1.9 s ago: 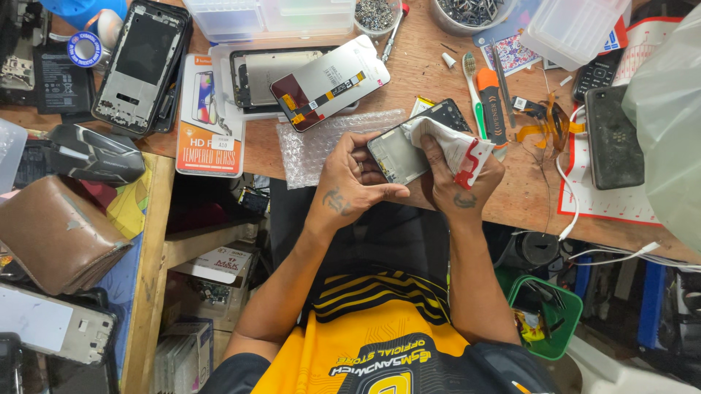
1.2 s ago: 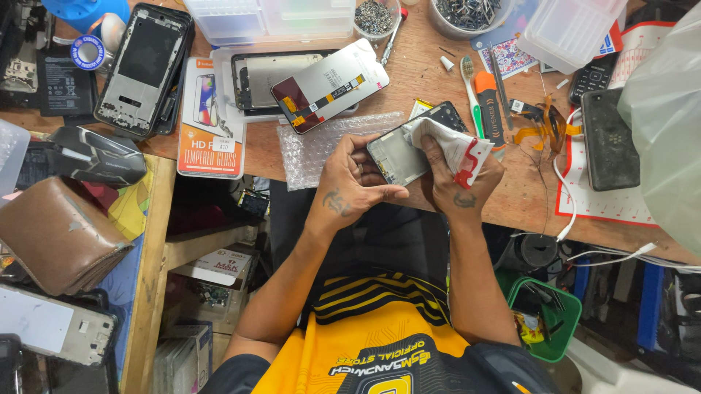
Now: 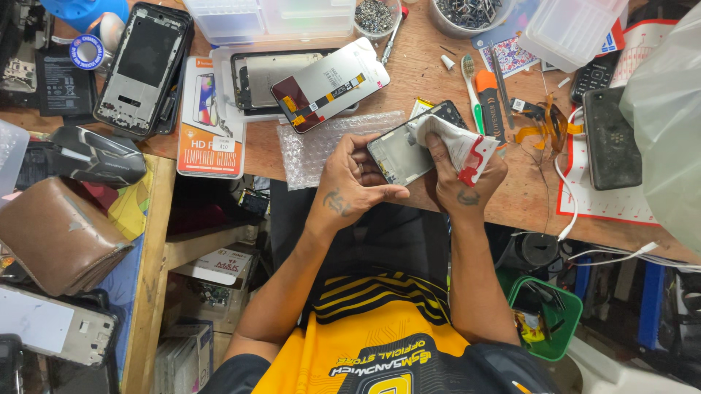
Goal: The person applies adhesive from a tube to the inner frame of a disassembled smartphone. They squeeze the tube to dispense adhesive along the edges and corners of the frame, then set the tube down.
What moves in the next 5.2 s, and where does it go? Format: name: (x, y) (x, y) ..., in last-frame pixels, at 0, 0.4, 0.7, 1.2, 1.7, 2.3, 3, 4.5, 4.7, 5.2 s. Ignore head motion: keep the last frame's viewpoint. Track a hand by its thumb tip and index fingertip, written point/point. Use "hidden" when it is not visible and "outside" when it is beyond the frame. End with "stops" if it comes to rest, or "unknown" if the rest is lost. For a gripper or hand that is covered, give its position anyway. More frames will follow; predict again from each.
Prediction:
disassembled smartphone frame: (417, 143) (419, 143) (418, 144) (419, 145) (419, 143) (408, 139) (397, 140) (399, 148) stops
white and red adhesive tube: (458, 146) (463, 143) (467, 141) (469, 140) (463, 144) (505, 140) (477, 170) (449, 137) stops
left hand: (408, 192)/(382, 139) (409, 192)/(381, 139) (409, 192)/(382, 139) (409, 191)/(382, 138) (409, 192)/(382, 138) (392, 178)/(372, 120) (382, 168)/(354, 97) (381, 181)/(362, 109) (382, 182)/(362, 110) unknown
right hand: (432, 136)/(444, 130) (436, 136)/(448, 129) (441, 132)/(453, 126) (443, 131)/(454, 125) (436, 135)/(449, 129) (493, 138)/(504, 131) (481, 202)/(479, 154) (434, 135)/(442, 124) stops

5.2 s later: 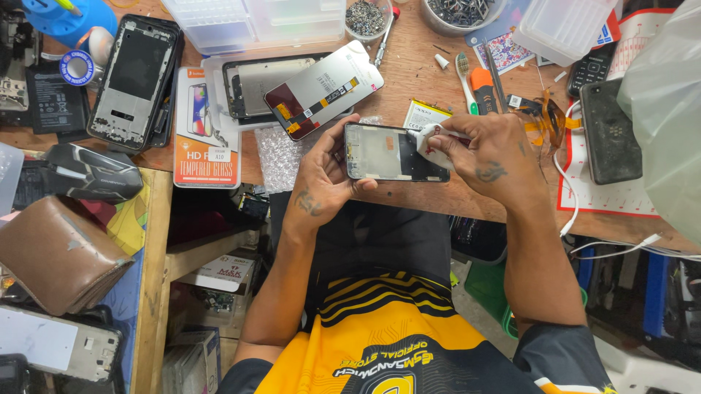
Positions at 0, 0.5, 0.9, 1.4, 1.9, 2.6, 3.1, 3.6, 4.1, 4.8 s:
white and red adhesive tube: (447, 141) (449, 141) (449, 142) (452, 143) (454, 143) (458, 143) (460, 144) stops
right hand: (433, 139)/(439, 129) (434, 140)/(439, 128) (434, 140)/(442, 128) (437, 139)/(446, 130) (437, 140)/(446, 130) (445, 139)/(449, 133) (445, 139)/(450, 131) (447, 139)/(453, 132) (447, 139)/(451, 134) (451, 140)/(457, 134)

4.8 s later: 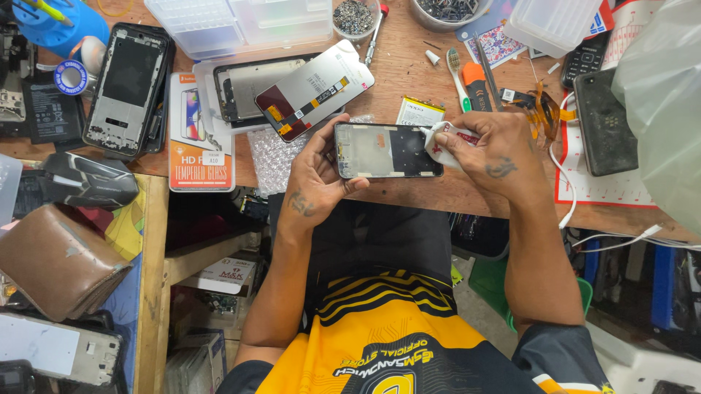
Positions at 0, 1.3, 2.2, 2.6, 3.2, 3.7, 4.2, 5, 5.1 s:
white and red adhesive tube: (453, 141) (462, 142) (467, 142) (467, 142) (468, 143) (462, 141) (457, 141) stops
right hand: (440, 136)/(446, 130) (449, 137)/(458, 126) (452, 136)/(465, 124) (454, 136)/(466, 125) (455, 137)/(467, 128) (448, 135)/(459, 124) (444, 136)/(453, 125) (438, 136)/(445, 129) (438, 135)/(445, 129)

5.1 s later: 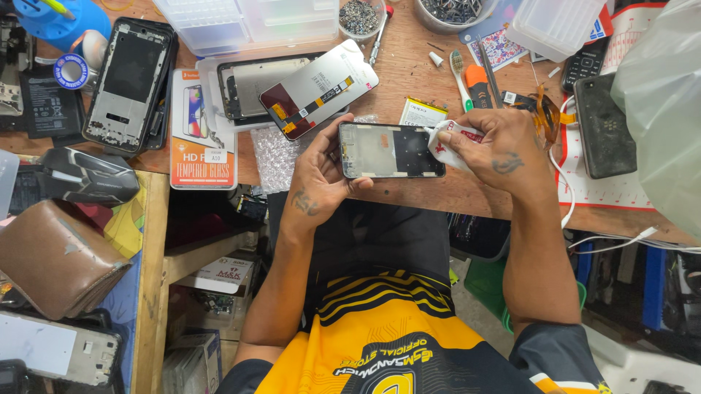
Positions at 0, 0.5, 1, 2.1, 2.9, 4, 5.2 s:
disassembled smartphone frame: (392, 151) (390, 147) (392, 148) (407, 152) stops
white and red adhesive tube: (457, 142) (495, 126) (541, 160) (496, 123) (424, 146) (406, 145) (408, 142)
left hand: (377, 185)/(351, 114) (374, 175)/(348, 115) (386, 179)/(353, 119) (389, 185)/(360, 136) (376, 190)/(348, 117) (374, 185)/(356, 126) (377, 186)/(358, 127)
right hand: (443, 134)/(448, 129) (512, 117)/(509, 104) (563, 157)/(535, 135) (467, 134)/(462, 115) (392, 146)/(407, 135) (380, 147)/(389, 137) (380, 143)/(391, 133)

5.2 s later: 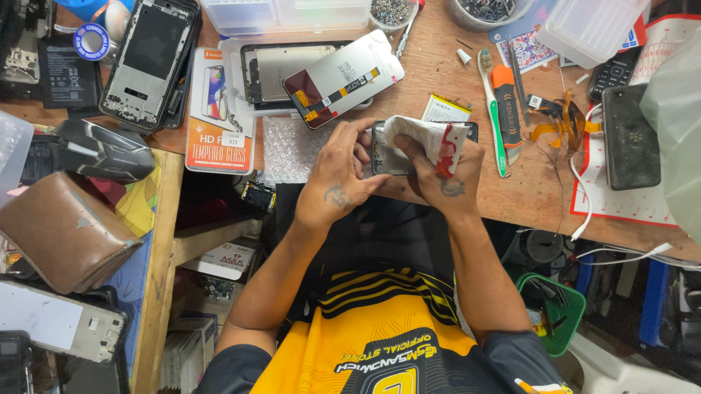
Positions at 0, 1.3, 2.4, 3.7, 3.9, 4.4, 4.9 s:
white and red adhesive tube: (428, 141) (432, 141) (454, 156) (446, 155) stops
left hand: (391, 184)/(377, 122) (394, 186)/(377, 122) (436, 155)/(418, 146) (438, 190)/(427, 192) (436, 190)/(432, 185) (430, 184)/(426, 187) (434, 184)/(434, 179)
right hand: (399, 140)/(411, 130) (403, 138)/(415, 130) (465, 187)/(450, 138) (441, 200)/(441, 190) (438, 197)/(437, 184) (434, 192)/(429, 185) (441, 185)/(435, 182)

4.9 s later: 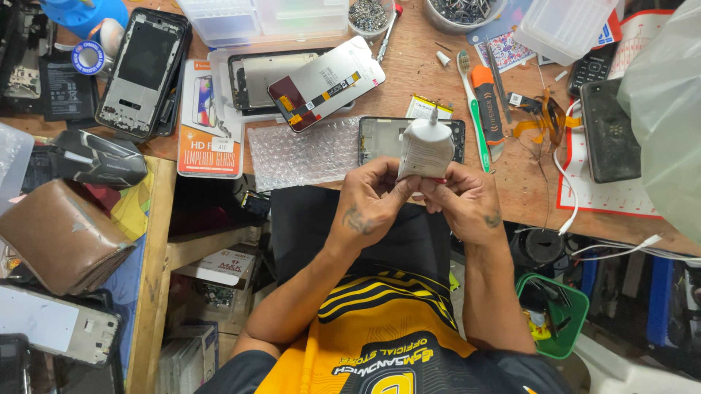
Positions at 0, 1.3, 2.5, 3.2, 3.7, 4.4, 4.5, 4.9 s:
white and red adhesive tube: (425, 150) (423, 150) (444, 141) (422, 146) (417, 146) (411, 147) stops
replacement LCD screen with flex cable: (326, 83) (326, 83) (333, 80) (356, 74) stops
left hand: (417, 179)/(418, 174) (427, 191)/(408, 192) (391, 180)/(359, 109) (398, 178)/(369, 119) stops
right hand: (426, 181)/(421, 178) (436, 181)/(448, 170) (443, 155)/(446, 138) (417, 159)/(431, 140) (415, 160)/(427, 139) (408, 160)/(421, 139) stops

